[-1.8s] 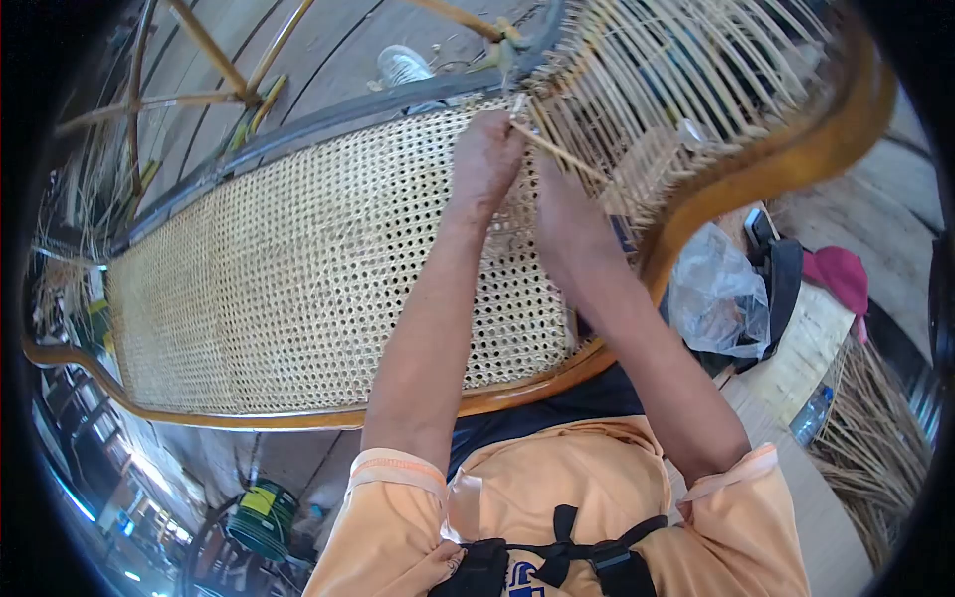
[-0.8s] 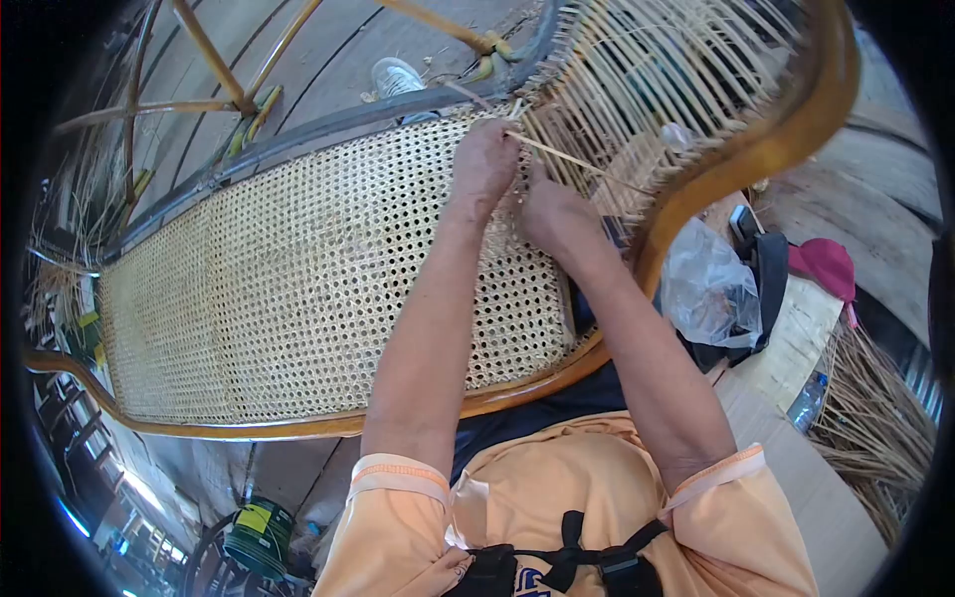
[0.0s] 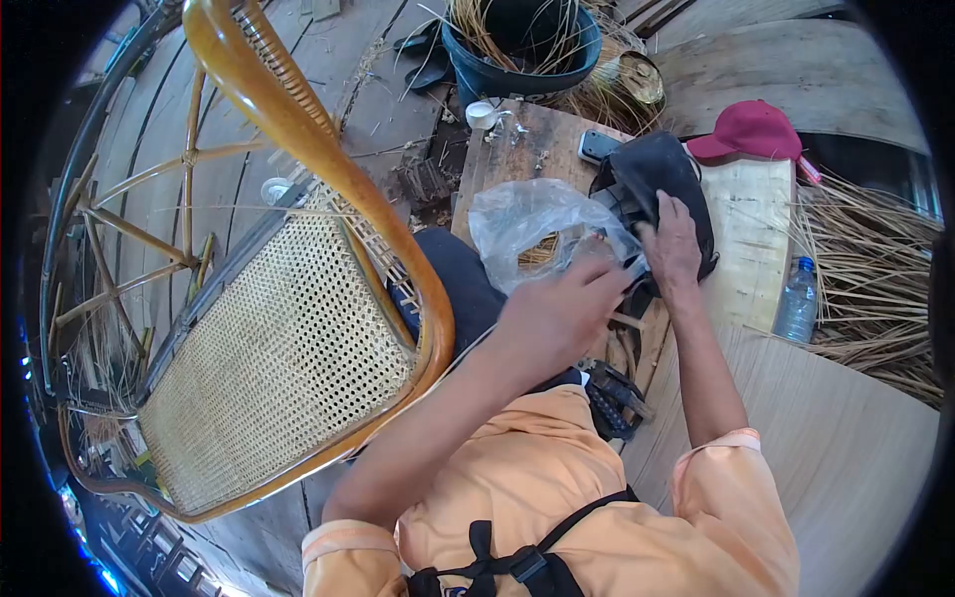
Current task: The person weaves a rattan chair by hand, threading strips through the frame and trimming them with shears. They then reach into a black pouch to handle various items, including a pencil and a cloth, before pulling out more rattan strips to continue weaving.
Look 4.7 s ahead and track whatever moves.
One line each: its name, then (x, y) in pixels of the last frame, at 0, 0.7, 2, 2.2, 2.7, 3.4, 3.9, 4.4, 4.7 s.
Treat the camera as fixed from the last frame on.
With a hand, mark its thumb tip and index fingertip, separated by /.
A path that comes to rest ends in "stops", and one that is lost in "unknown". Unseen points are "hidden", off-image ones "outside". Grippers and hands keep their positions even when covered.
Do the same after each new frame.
black zip pouch: (654, 187) (724, 208) (597, 362) stops
thin rattan strips: (624, 318) (627, 286) (565, 427) (572, 438) (562, 431) (548, 422) (550, 419) (559, 417) (558, 412)
left hand: (596, 307)/(607, 279) (617, 283)/(610, 270) (564, 429)/(550, 425) (564, 438)/(551, 430) (555, 429)/(539, 423) (540, 423)/(531, 419) (544, 419)/(534, 414) stops
right hand: (658, 219)/(668, 197) (784, 232)/(783, 209) (604, 350)/(599, 333) (587, 341)/(584, 324) (589, 353)/(584, 332) (590, 365)/(585, 340) (590, 360)/(584, 336) (577, 376)/(575, 351) (576, 373)/(575, 348)

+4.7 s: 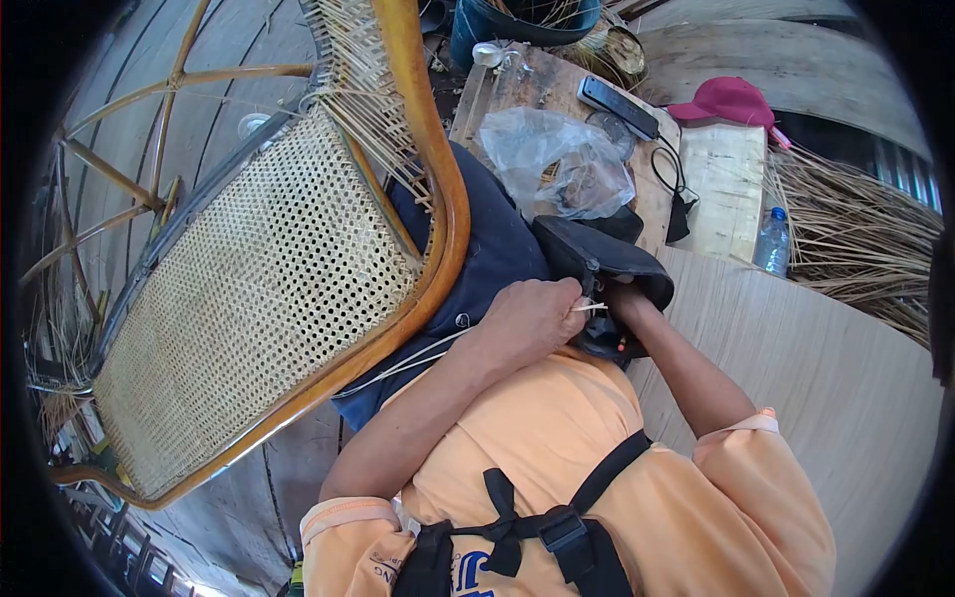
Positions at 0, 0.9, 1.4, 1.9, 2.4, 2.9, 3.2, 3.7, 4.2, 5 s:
black zip pouch: (601, 272) (597, 269) (598, 270) (644, 282) (232, 416) (308, 372) (325, 402) (295, 416) (297, 406) (295, 423)
thin rattan strips: (588, 307) (586, 304) (590, 301) (717, 363) (283, 450) (295, 450) (312, 465) (296, 457) (278, 462) (260, 491)
left hand: (578, 307)/(562, 308) (577, 304)/(560, 304) (580, 305)/(561, 305) (689, 382)/(682, 361) (276, 466)/(269, 467) (296, 442)/(318, 432) (322, 461)/(338, 459) (313, 452)/(275, 446) (289, 459)/(275, 452) (268, 478)/(263, 472)
right hand: (582, 290)/(578, 267) (577, 291)/(575, 269) (582, 293)/(580, 271) (622, 296)/(616, 267) (298, 437)/(291, 422) (272, 361)/(273, 365) (294, 388)/(292, 405) (296, 435)/(290, 435) (325, 411)/(329, 403) (328, 410)/(318, 406)

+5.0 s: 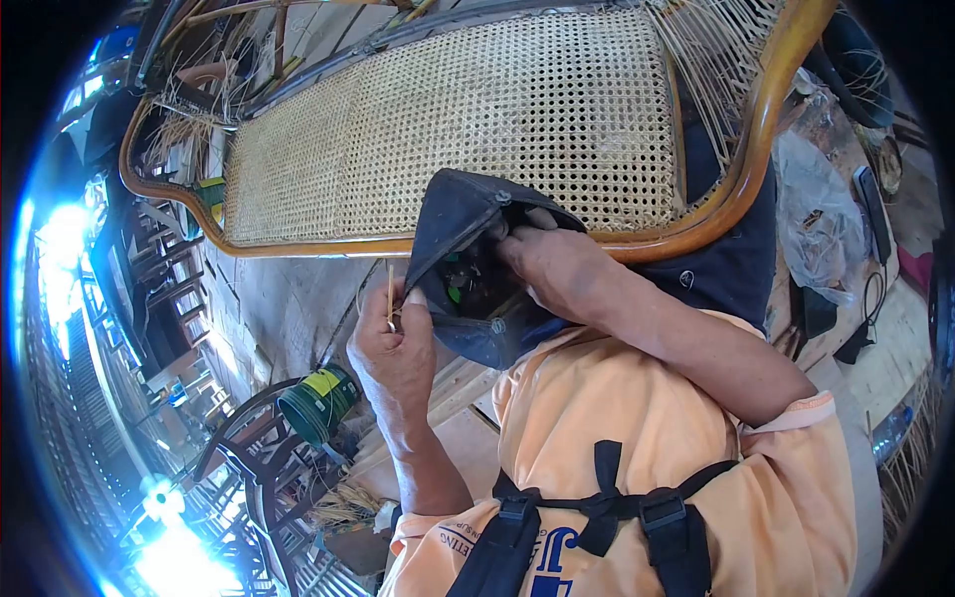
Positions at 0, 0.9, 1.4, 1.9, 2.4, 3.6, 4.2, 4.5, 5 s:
black zip pouch: (480, 261) (476, 242) (483, 240) (478, 239) (486, 230) (521, 236) (541, 242) (536, 251) (552, 246)
thin rattan strips: (391, 301) (412, 297) (399, 313) (415, 289) (431, 293) (426, 282) (444, 281) (454, 287) (531, 288)
left hand: (413, 295)/(409, 285) (422, 288)/(418, 278) (409, 294)/(407, 283) (409, 281)/(401, 267) (430, 278)/(425, 261) (447, 269)/(444, 255) (473, 265)/(475, 256) (475, 270)/(470, 256) (546, 285)/(537, 265)
right hand: (519, 272)/(509, 261) (580, 255)/(563, 240) (471, 292)/(472, 288) (520, 289)/(496, 271) (471, 286)/(469, 282) (477, 242)/(477, 238) (559, 292)/(554, 279) (598, 300)/(579, 282) (711, 266)/(713, 228)

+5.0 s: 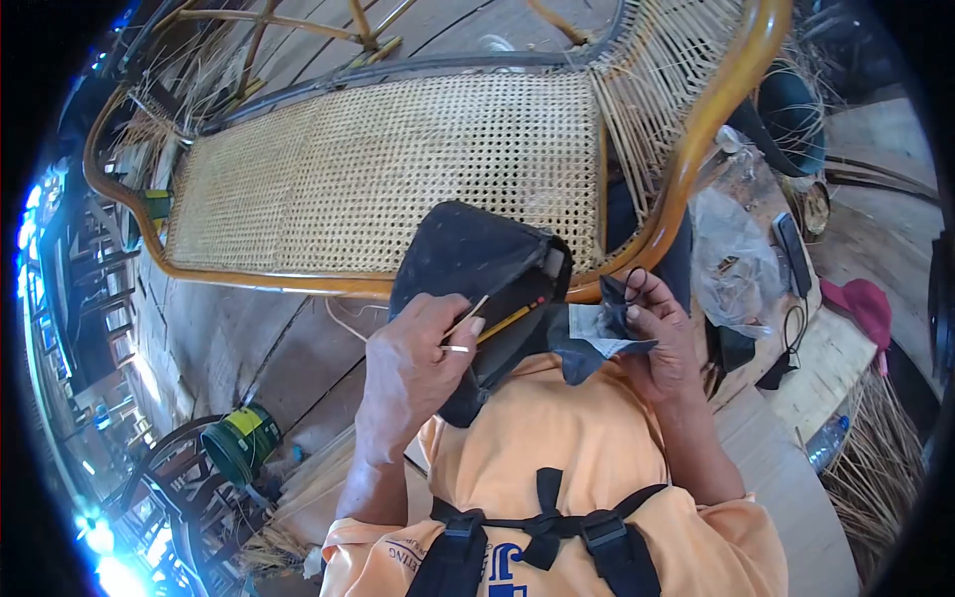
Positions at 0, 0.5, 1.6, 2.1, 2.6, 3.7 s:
black zip pouch: (480, 291) (490, 276) (524, 307) (533, 294) (513, 283) (473, 273)
thin rattan strips: (460, 328) (571, 309) hidden (479, 324) (461, 315) (404, 297)
dark cloth face mask: (600, 328) (607, 314) (729, 311) (901, 311) hidden hidden
left hand: (474, 326)/(466, 308) (578, 331)/(576, 319) (452, 332)/(442, 305) (520, 374)/(483, 299) (489, 346)/(460, 317) (408, 302)/(405, 289)
right hand: (624, 309)/(627, 276) (642, 318)/(628, 283) (724, 289)/(689, 310) unknown

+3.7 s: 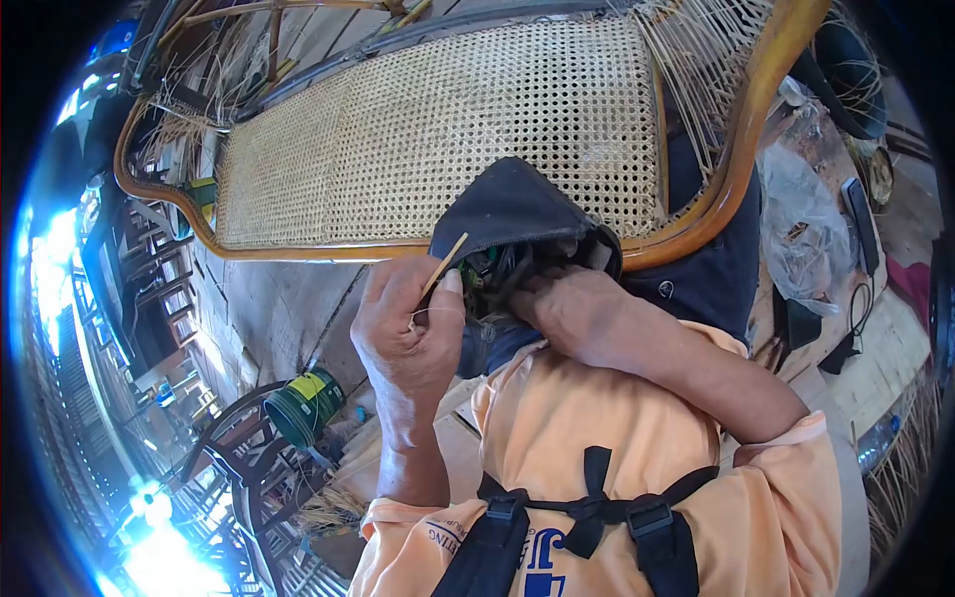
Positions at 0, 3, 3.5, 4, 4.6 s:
black zip pouch: (519, 239) (573, 260) (572, 258) (578, 258) (599, 261)
thin rattan strips: (440, 272) (431, 270) (445, 281) (448, 271) (391, 277)
left hand: (445, 277)/(441, 263) (458, 263)/(477, 259) (466, 276)/(486, 273) (466, 272)/(483, 273) (450, 260)/(450, 254)

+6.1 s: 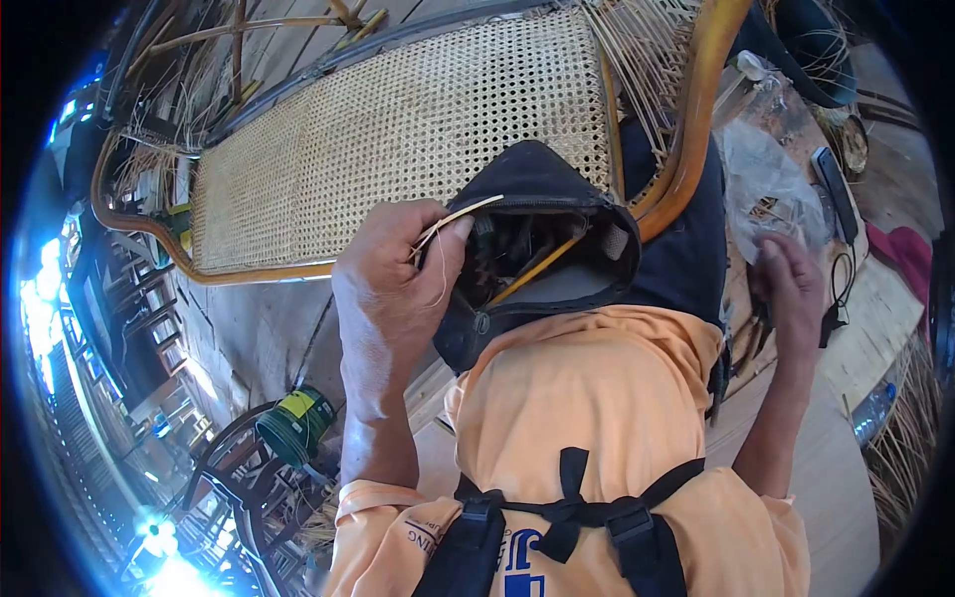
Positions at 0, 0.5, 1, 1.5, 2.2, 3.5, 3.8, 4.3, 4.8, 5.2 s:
black zip pouch: (534, 242) (532, 229) (536, 219) (536, 226) (549, 207) (534, 174) (535, 167) (449, 177) (455, 251) (454, 203)
thin rattan strips: (452, 218) (477, 248) (480, 226) (485, 211) (480, 186) (486, 148) (478, 168) (363, 294) (335, 281) (362, 190)
small bottle with green cap: hidden hidden hidden (608, 276) (744, 307) (744, 307) (744, 307) (744, 307) (744, 307) hidden
left hand: (457, 229)/(443, 218) (472, 249)/(462, 236) (468, 235)/(464, 218) (476, 216)/(469, 206) (478, 192)/(470, 184) (487, 134)/(479, 139) (468, 142)/(457, 138) (367, 259)/(356, 251) (344, 289)/(315, 270) (363, 187)/(360, 197)
right hand: (765, 246)/(753, 244) (578, 275)/(565, 257) (462, 244)/(455, 236) (615, 301)/(611, 230) (742, 311)/(757, 292) (602, 199)/(601, 175) (599, 188)/(599, 167) (512, 133)/(480, 115) (403, 182)/(391, 173) (442, 176)/(425, 159)

